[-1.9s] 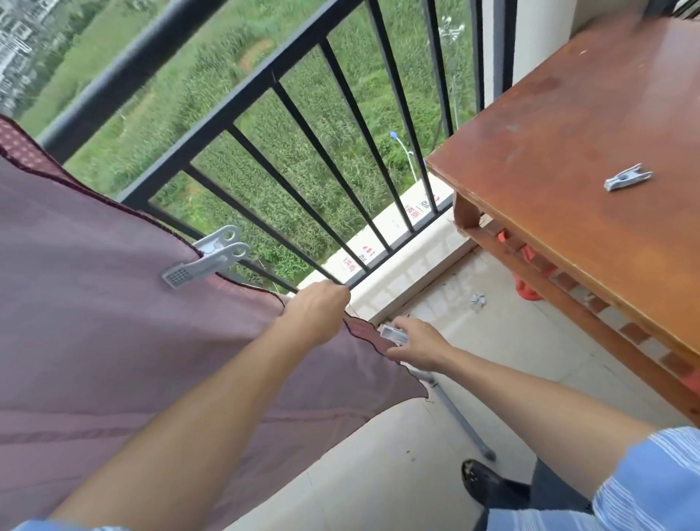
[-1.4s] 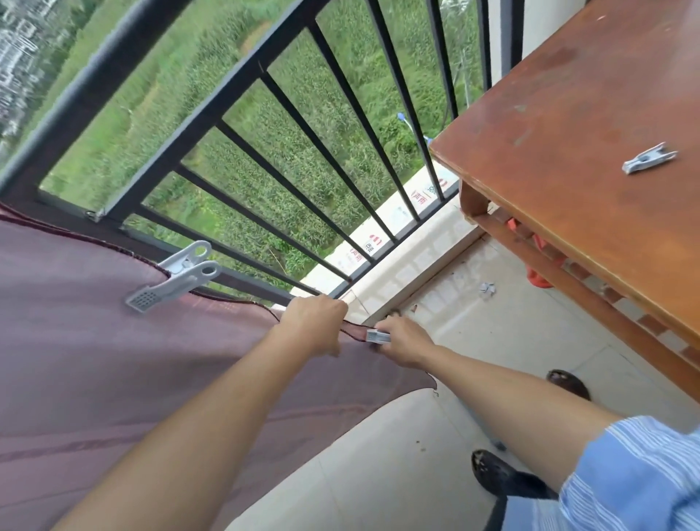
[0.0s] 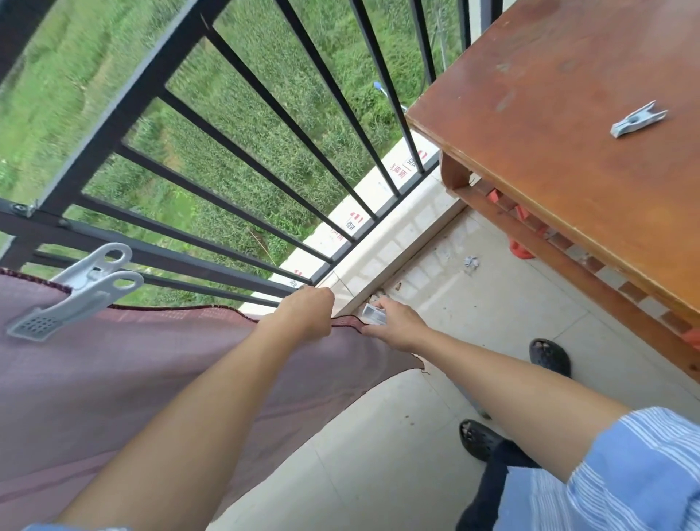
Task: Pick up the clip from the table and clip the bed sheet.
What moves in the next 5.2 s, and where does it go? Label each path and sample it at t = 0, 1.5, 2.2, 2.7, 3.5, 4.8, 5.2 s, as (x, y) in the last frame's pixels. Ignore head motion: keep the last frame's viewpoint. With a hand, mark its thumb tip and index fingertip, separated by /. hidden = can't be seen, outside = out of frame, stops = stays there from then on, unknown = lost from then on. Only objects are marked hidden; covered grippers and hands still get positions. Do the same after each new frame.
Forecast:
light grey plastic clip: (374, 315) (365, 332) (385, 326) (359, 333) (365, 330) hidden hidden
left hand: (314, 316)/(320, 315) (326, 318)/(336, 313) (325, 321)/(332, 321) (335, 319)/(338, 326) (329, 313)/(337, 314) outside outside
right hand: (362, 327)/(372, 319) (374, 340)/(367, 326) (395, 324)/(402, 319) (371, 338)/(373, 331) (377, 354)/(364, 317) outside outside

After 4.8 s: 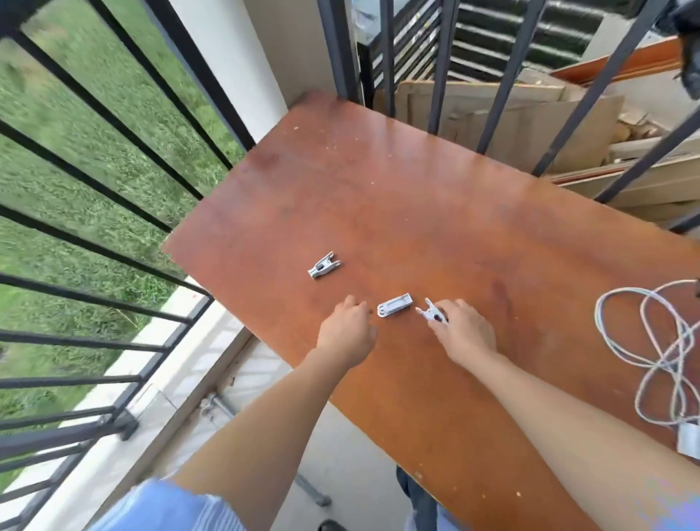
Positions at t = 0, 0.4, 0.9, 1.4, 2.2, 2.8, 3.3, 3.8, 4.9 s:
light grey plastic clip: (395, 305) (389, 308) (205, 509) outside hidden hidden hidden hidden hidden
light grey plastic clip: (433, 313) (453, 317) (281, 408) outside hidden hidden hidden hidden hidden
left hand: (372, 320)/(366, 310) (382, 316)/(380, 315) (202, 526)/(207, 497) outside unknown
right hand: (431, 319)/(436, 311) (450, 327)/(456, 313) (282, 418)/(285, 406) outside unknown

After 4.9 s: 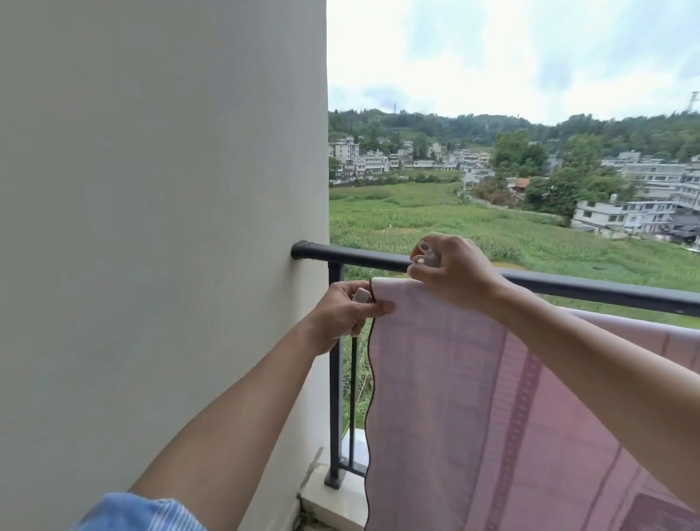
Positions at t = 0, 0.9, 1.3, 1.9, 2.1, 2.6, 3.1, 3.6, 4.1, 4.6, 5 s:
light grey plastic clip: (362, 297) (320, 268) (334, 346) (350, 349) (330, 345) (337, 356) (342, 379) (336, 355) (336, 358) (329, 368) (327, 377)
light grey plastic clip: (428, 255) (438, 255) (432, 265) (398, 284) (383, 305) (387, 326) (387, 317) (354, 267) (364, 264) (371, 319) (363, 335)
pink patterned bed sheet: (525, 416) (396, 397) (403, 404) (379, 403) (378, 397) (374, 400) (392, 405) (386, 409) (387, 412) (386, 428) (387, 444)
left hand: (393, 310)/(389, 300) (345, 270)/(341, 272) (363, 350)/(362, 348) (369, 362)/(372, 359) (357, 345)/(351, 349) (361, 349)/(356, 351) (367, 349)/(360, 362) (361, 352)/(354, 355) (360, 355)/(356, 360) (354, 365)/(353, 370) (354, 375)/(350, 380)
right hand: (413, 265)/(420, 267) (379, 269)/(393, 263) (372, 283)/(386, 277) (341, 295)/(342, 276) (337, 333)/(343, 294) (356, 303)/(355, 314) (371, 336)/(365, 314) (307, 279)/(328, 284) (310, 280)/(324, 281) (318, 323)/(326, 310) (309, 328)/(315, 321)

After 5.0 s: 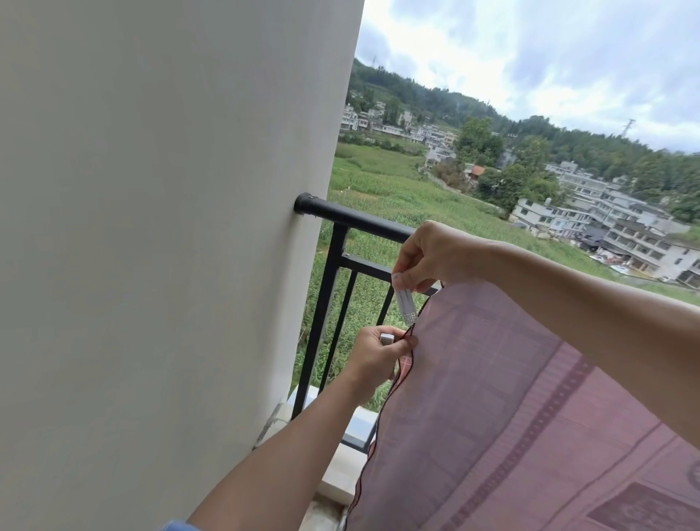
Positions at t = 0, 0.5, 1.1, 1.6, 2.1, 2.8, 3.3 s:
light grey plastic clip: (387, 339) (377, 336) (283, 416) (347, 498) outside outside outside
light grey plastic clip: (405, 300) (421, 316) (414, 317) stops
pink patterned bed sheet: (530, 416) (544, 434) (565, 491) (565, 491) (539, 479) (532, 486) (503, 489)
left hand: (416, 340)/(415, 345) (410, 334)/(407, 341) (293, 385)/(301, 391) (332, 494)/(330, 487) (365, 456)/(368, 456) (351, 467)/(355, 460) (337, 490)/(340, 498)
right hand: (392, 290)/(394, 283) (405, 302)/(412, 294) (350, 394)/(356, 400) (352, 511)/(352, 512) outside outside outside/(399, 528)

